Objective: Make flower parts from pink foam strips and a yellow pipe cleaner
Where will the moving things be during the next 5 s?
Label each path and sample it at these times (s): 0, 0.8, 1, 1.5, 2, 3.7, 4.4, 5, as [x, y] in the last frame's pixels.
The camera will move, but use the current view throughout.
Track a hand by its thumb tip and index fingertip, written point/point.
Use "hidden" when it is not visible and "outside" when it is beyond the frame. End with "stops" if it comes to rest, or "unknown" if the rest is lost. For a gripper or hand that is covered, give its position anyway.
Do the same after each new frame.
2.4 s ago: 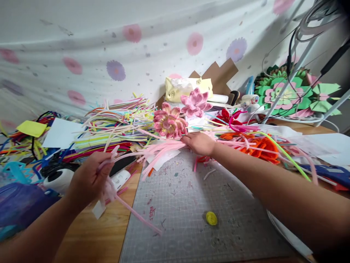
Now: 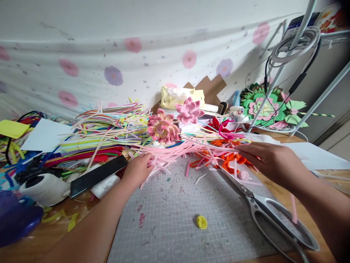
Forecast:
small bunch of pale pink pipe cleaner pieces: [153, 165] [147, 171] [147, 171] [147, 171] [147, 171] [153, 178] [152, 172] [150, 172]
single pale pink pipe cleaner: hidden [208, 181] [207, 179] [203, 167] [185, 158] [190, 161] [187, 161] [183, 160]
left hand: [153, 165]/[154, 161] [181, 187]/[178, 197] [180, 187]/[178, 195] [185, 191]/[180, 198] [184, 178]/[179, 185] [156, 161]/[157, 164] [153, 165]/[151, 168] [158, 160]/[158, 141]
right hand: [245, 157]/[238, 152] [236, 175]/[231, 174] [235, 181]/[231, 182] [228, 182]/[230, 191] [197, 185]/[201, 197] [218, 172]/[220, 182] [218, 175]/[224, 186] [213, 172]/[219, 184]

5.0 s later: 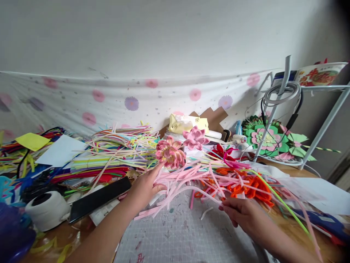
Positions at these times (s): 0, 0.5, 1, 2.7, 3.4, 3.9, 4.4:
bunch of bright pink pipe cleaners: [179, 177] [178, 179] [178, 179] [163, 184] [271, 158] [264, 164] [277, 156]
small bunch of pale pink pipe cleaner pieces: [156, 199] [160, 196] [172, 212] [153, 210] [157, 191] [163, 194] [168, 214]
single pale pink pipe cleaner: [189, 188] [188, 205] [188, 206] [181, 209] stops
blue pipe cleaner: hidden hidden hidden hidden [225, 176] [224, 186] [229, 181]
left hand: [165, 185]/[165, 165] [160, 190]/[155, 197] [176, 204]/[177, 205] [164, 201]/[165, 201] [163, 189]/[161, 192] [168, 197]/[166, 199] [167, 215]/[166, 215]
right hand: [221, 206]/[229, 221] [220, 217]/[226, 232] [213, 214]/[216, 226] [185, 181]/[183, 180] [251, 164]/[254, 168] [248, 175]/[248, 176] [256, 170]/[257, 170]

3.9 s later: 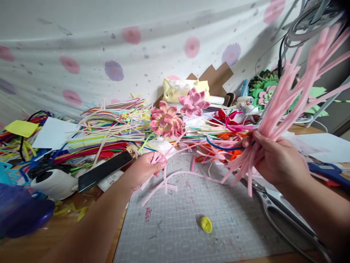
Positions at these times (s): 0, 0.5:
bunch of bright pink pipe cleaners: [277, 115] [295, 105]
small bunch of pale pink pipe cleaner pieces: [161, 162] [169, 178]
blue pipe cleaner: [224, 148] [230, 143]
left hand: [167, 164]/[165, 166] [168, 180]/[168, 179]
right hand: [253, 133]/[252, 135] [263, 127]/[264, 127]

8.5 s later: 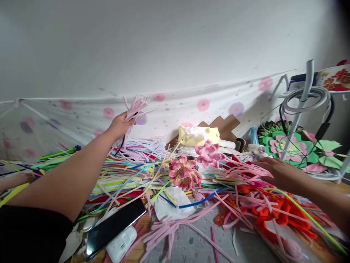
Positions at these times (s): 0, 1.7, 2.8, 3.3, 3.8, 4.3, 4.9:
bunch of long pale pink pipe cleaners: [132, 115] [147, 209] [215, 187] [223, 262] [219, 259] [213, 247] [214, 236]
small bunch of pale pink pipe cleaner pieces: [164, 232] [164, 232] [164, 232] [175, 225] [178, 235] [171, 237] [171, 237]
black pipe cleaner: [122, 141] [194, 134] [155, 141] stops
left hand: [134, 118]/[134, 118] [137, 196]/[136, 199] [181, 222]/[181, 217] [166, 235]/[172, 222] [185, 227]/[183, 223] [190, 207]/[189, 211] [223, 255]/[228, 261]
right hand: [261, 173]/[252, 164] [215, 150]/[222, 162] [260, 226]/[250, 218] outside [269, 255]/[266, 260] [255, 241]/[242, 236] [238, 250]/[231, 246]

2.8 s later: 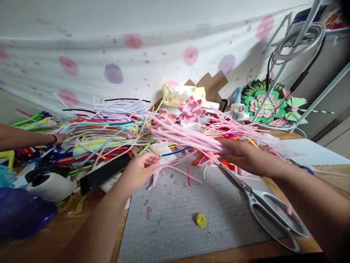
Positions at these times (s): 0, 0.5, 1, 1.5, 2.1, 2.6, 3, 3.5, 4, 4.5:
bunch of long pale pink pipe cleaners: [191, 137] [193, 185] [191, 184] [187, 179] [187, 170] [195, 170] [182, 164] [188, 165] stops
small bunch of pale pink pipe cleaner pieces: [157, 170] [157, 168] [158, 173] [152, 174] [152, 174] [156, 173] [149, 174] stops
left hand: [159, 162]/[159, 160] [149, 175]/[154, 167] [164, 168]/[164, 166] [168, 153]/[167, 156] [189, 177]/[193, 180] [163, 174]/[163, 170] [152, 172]/[153, 170] [148, 176]/[148, 176] [149, 162]/[145, 166] [182, 173]/[182, 176]
right hand: [220, 157]/[214, 154] [226, 179]/[219, 181] [224, 176]/[222, 179] [216, 170]/[208, 169] [201, 173]/[197, 172] [246, 130]/[242, 129] [202, 162]/[195, 156] [206, 159]/[203, 159] [228, 143]/[224, 144] [200, 172]/[198, 177]

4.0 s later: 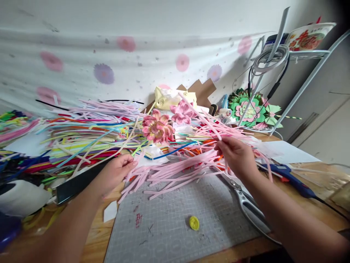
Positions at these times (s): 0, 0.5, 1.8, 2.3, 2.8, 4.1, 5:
bunch of long pale pink pipe cleaners: [183, 168] [183, 168] [179, 169] [179, 167] [170, 162] outside [266, 107]
left hand: [140, 165]/[135, 170] [174, 175]/[174, 178] [176, 205]/[177, 199] [155, 183]/[157, 188] [202, 181]/[196, 169] unknown
right hand: [218, 143]/[214, 145] [193, 171]/[190, 178] [203, 179]/[194, 173] [202, 170]/[199, 170] [200, 169]/[197, 171] outside [241, 133]/[234, 137]

